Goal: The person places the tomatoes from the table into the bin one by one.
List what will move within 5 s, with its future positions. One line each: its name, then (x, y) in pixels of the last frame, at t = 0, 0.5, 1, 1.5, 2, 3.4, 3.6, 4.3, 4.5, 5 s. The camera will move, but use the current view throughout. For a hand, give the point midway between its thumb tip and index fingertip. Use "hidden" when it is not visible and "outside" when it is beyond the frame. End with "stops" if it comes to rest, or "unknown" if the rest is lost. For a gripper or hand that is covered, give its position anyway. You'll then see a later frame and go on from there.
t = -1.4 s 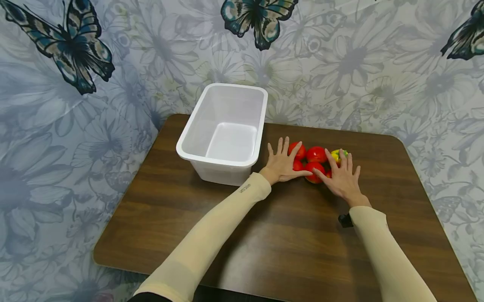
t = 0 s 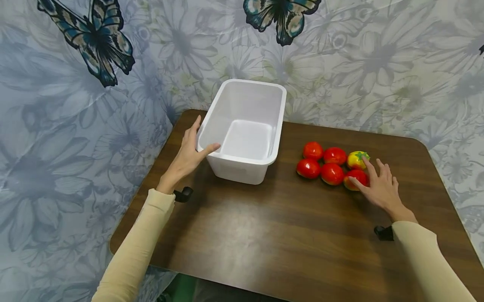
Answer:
red and yellow tomato: (355, 180) (355, 180) (356, 179) (357, 178) (361, 180) (253, 91) (252, 92) (254, 99) (253, 100) (231, 145)
left hand: (206, 128) (210, 137) stops
right hand: (359, 166) (364, 170) (357, 175) (357, 176) (362, 176) (254, 87) (253, 88) (253, 95) (252, 96) (256, 95)

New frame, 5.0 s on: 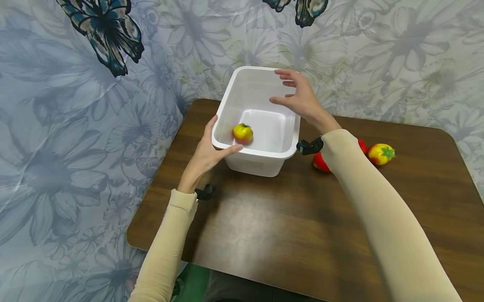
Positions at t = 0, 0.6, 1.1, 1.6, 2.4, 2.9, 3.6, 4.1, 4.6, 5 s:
red and yellow tomato: (351, 166) (351, 166) (351, 166) (352, 166) (353, 166) (353, 166) (357, 165) (337, 118) (294, 82) (280, 78)
right hand: (274, 83) (328, 111) (352, 159) (350, 164) (349, 164) (348, 165) (353, 163) (333, 118) (286, 84) (272, 82)

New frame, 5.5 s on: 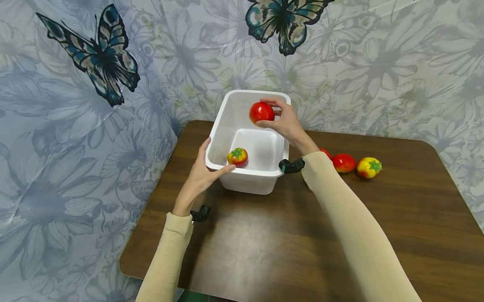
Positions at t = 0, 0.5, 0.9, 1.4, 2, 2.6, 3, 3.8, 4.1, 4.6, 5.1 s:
red and yellow tomato: (262, 114) (259, 166) stops
red and yellow tomato: (316, 177) (316, 177) (316, 177) (316, 177) (317, 176) (318, 175) (318, 175) (313, 138) (290, 120) (271, 107) (266, 109)
right hand: (259, 110) (270, 110) (294, 117) (311, 153) (311, 172) (311, 174) (311, 174) (307, 132) (284, 113) (265, 101) (259, 104)

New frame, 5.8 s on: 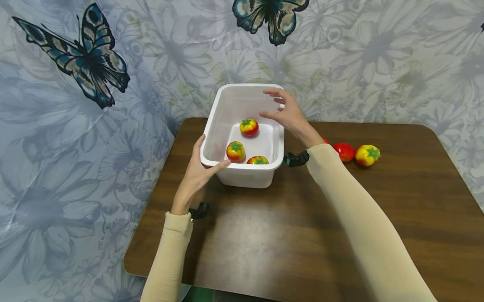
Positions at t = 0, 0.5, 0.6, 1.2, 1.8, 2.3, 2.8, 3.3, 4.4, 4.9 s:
yellowish tomato with green stem: (368, 155) (368, 155) (368, 155) (368, 155) (367, 154) (367, 154) (366, 142) (309, 103) (257, 101) (257, 109)
right hand: (262, 101) (303, 104) (315, 108) (366, 142) (363, 152) (363, 153) (361, 136) (303, 98) (251, 97) (251, 100)

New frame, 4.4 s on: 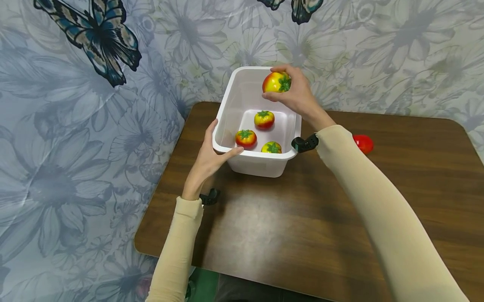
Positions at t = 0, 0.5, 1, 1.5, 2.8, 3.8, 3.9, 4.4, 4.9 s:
yellowish tomato with green stem: (277, 84) (276, 94) (271, 128) stops
red and yellow tomato: (364, 143) (364, 143) (364, 143) (364, 143) (358, 141) (342, 105) (333, 99) (282, 82) (268, 84)
right hand: (269, 81) (269, 84) (278, 84) (339, 102) (355, 139) (336, 102) (327, 95) (277, 77) (263, 80)

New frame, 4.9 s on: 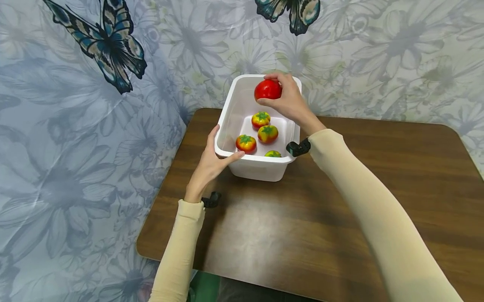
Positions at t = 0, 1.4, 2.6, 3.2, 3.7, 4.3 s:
red and yellow tomato: (268, 91) (267, 147) stops
round red tomato: (334, 143) (334, 143) (334, 141) (333, 140) (314, 101) (271, 84)
right hand: (263, 87) (313, 101) (332, 138) (331, 136) (309, 98) (267, 79)

